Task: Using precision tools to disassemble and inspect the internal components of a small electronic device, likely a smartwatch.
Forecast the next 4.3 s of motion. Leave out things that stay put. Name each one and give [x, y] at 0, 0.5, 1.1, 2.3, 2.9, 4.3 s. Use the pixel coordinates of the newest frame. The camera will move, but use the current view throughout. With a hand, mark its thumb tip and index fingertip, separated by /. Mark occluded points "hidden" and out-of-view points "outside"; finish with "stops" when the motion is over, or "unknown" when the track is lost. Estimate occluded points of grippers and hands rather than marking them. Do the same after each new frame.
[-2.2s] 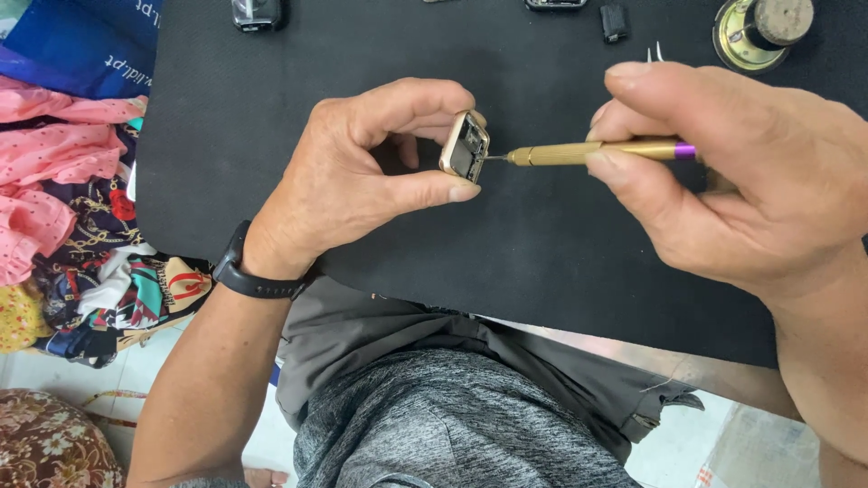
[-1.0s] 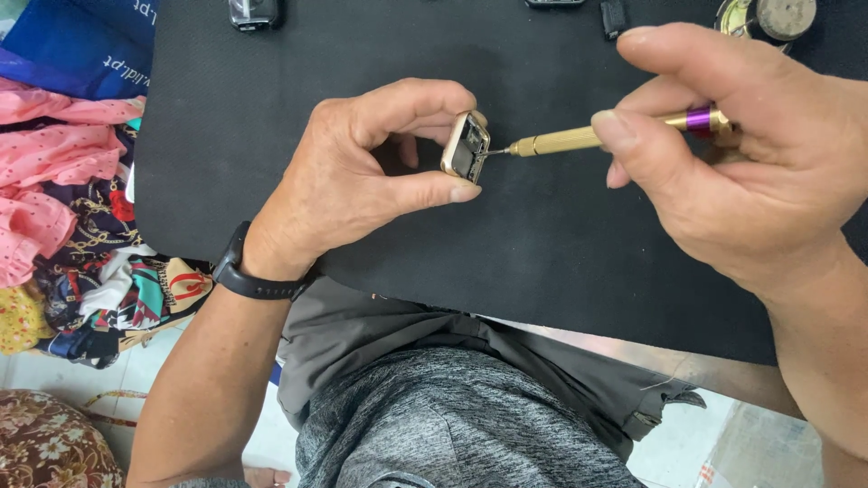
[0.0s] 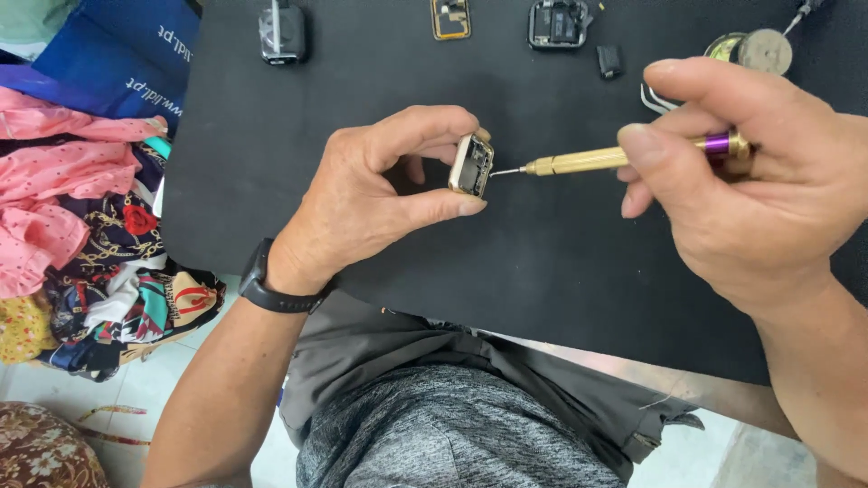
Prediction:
gold precision screwdriver with purple band: [617, 157] [635, 133] [601, 171] [593, 171] [594, 171] [585, 174]
right hand: [632, 120]/[659, 75] [670, 79]/[682, 41] [620, 135]/[639, 99] [607, 136]/[622, 107] [608, 137]/[623, 108] [595, 154]/[600, 133]

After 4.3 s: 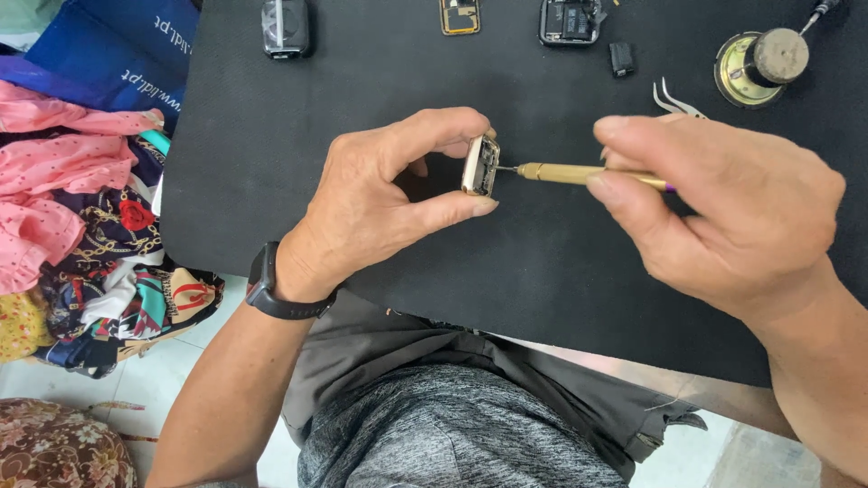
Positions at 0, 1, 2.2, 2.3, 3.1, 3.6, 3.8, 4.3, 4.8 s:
right hand: [609, 155]/[616, 134] [607, 151]/[620, 130] [612, 144]/[622, 124] [612, 144]/[624, 123] [616, 143]/[628, 123] [610, 145]/[619, 126] [601, 147]/[617, 128] [610, 144]/[621, 124] [620, 135]/[622, 122]

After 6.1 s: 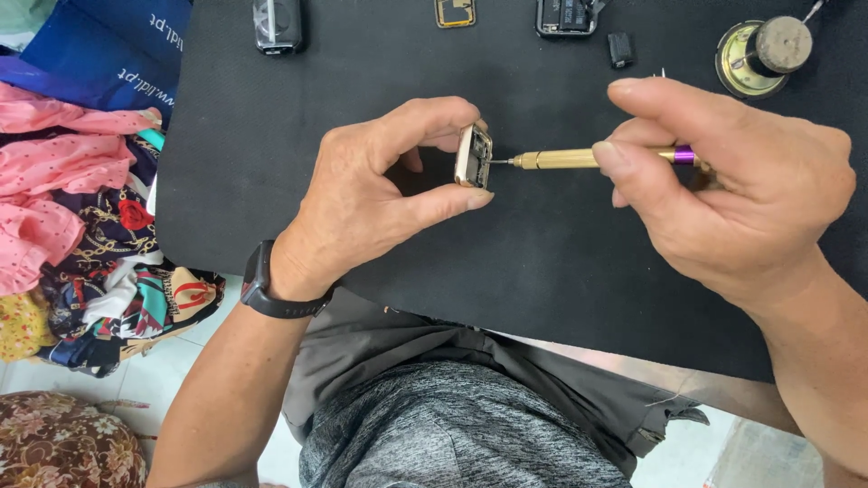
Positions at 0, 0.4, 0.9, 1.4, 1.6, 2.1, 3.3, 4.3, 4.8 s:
gold precision screwdriver with purple band: [597, 159] [596, 159] [595, 158] [599, 151] [597, 153] [583, 150] [565, 157] [570, 147] [569, 147]
left hand: [489, 194]/[479, 136] [488, 196]/[477, 126] [490, 193]/[478, 128] [490, 192]/[480, 131] [490, 191]/[479, 134] [488, 191]/[475, 135] [473, 205]/[475, 145] [472, 201]/[477, 139] [468, 197]/[482, 132]
right hand: [619, 118]/[628, 88] [621, 119]/[624, 94] [618, 116]/[623, 94] [619, 113]/[627, 84] [616, 114]/[626, 88] [598, 115]/[599, 97] [574, 127]/[568, 113] [581, 111]/[574, 90] [580, 112]/[576, 99]

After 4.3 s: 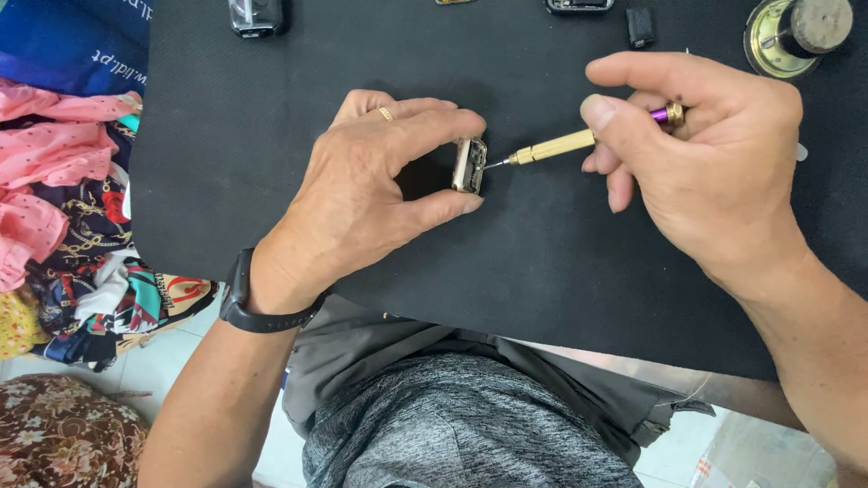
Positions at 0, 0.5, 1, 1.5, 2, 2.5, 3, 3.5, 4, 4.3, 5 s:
gold smartwatch case: [469, 165] [470, 162] [468, 153] [478, 153] [485, 157] [488, 158] [479, 159] [477, 149] [479, 158] [480, 155] [483, 148]
gold precision screwdriver with purple band: [580, 140] [579, 140] [581, 142] [639, 123] [640, 149] [631, 138] [658, 117] [610, 118] [605, 125] [602, 121] [644, 111]
left hand: [473, 200]/[479, 133] [469, 194]/[484, 125] [462, 180]/[479, 135] [467, 177]/[482, 135] [480, 181]/[489, 141] [479, 161]/[492, 140] [486, 182]/[489, 137] [496, 149]/[490, 129] [508, 171]/[510, 139] [529, 165]/[537, 143] [526, 156]/[531, 151]
right hand: [594, 99]/[587, 75] [592, 100]/[589, 86] [592, 103]/[591, 91] [659, 80]/[660, 35] [652, 116]/[660, 52] [615, 126]/[620, 51] [649, 85]/[703, 6] [633, 91]/[632, 62] [629, 91]/[618, 66] [629, 86]/[611, 67] [673, 72]/[676, 36]

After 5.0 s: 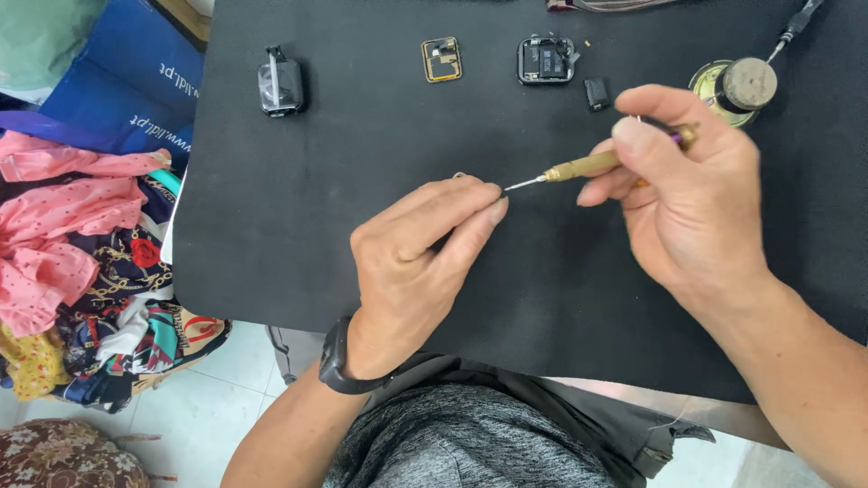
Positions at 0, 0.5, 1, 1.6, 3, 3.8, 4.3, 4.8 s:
gold precision screwdriver with purple band: [599, 161] [616, 170] [620, 175] [625, 178] [657, 134] [670, 96] [661, 99] [655, 110]
left hand: [498, 202]/[501, 198] [504, 211]/[504, 198] [502, 217]/[505, 201] [505, 222]/[502, 213] [531, 224]/[529, 229] [516, 139]/[465, 151] [530, 84]/[498, 137] [526, 77]/[505, 131]
right hand: [618, 130]/[619, 102] [630, 139]/[644, 105] [637, 146]/[655, 107] [643, 149]/[657, 108] [677, 96]/[694, 67] [694, 55]/[707, 25] [682, 67]/[702, 37] [677, 86]/[707, 51]

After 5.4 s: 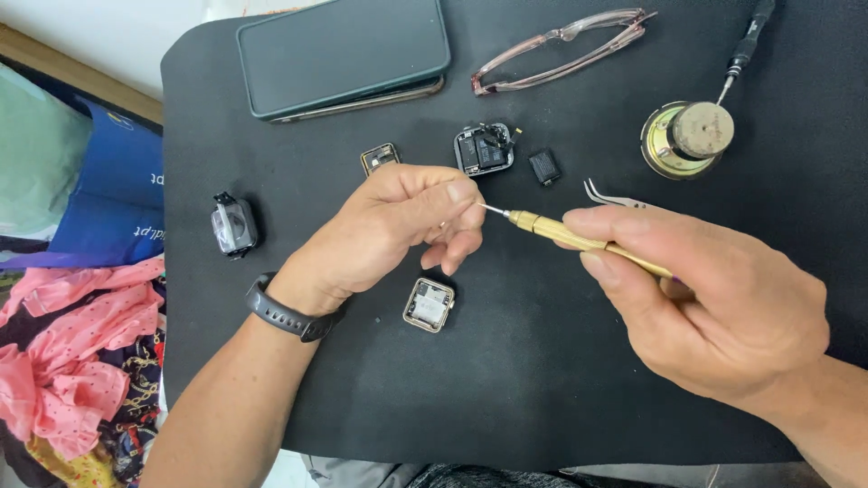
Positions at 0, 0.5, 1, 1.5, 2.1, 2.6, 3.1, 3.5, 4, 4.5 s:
gold precision screwdriver with purple band: [590, 243] [580, 240] [580, 247] [583, 248] [596, 240] [584, 235] [587, 237] [593, 239] [608, 216] [623, 209]
left hand: [473, 188]/[469, 235] [476, 187]/[481, 232] [476, 180]/[493, 227] [470, 178]/[484, 225] [472, 182]/[486, 228] [471, 180]/[489, 224] [467, 178]/[500, 220] [462, 180]/[494, 202] [476, 189]/[476, 233] [471, 180]/[475, 224]
right hand: [604, 251]/[584, 219] [591, 237]/[576, 213] [595, 250]/[599, 232] [601, 251]/[590, 224] [609, 238]/[592, 211] [578, 238]/[580, 205] [587, 228]/[604, 221] [598, 228]/[601, 206] [606, 224]/[642, 173] [619, 202]/[665, 168]

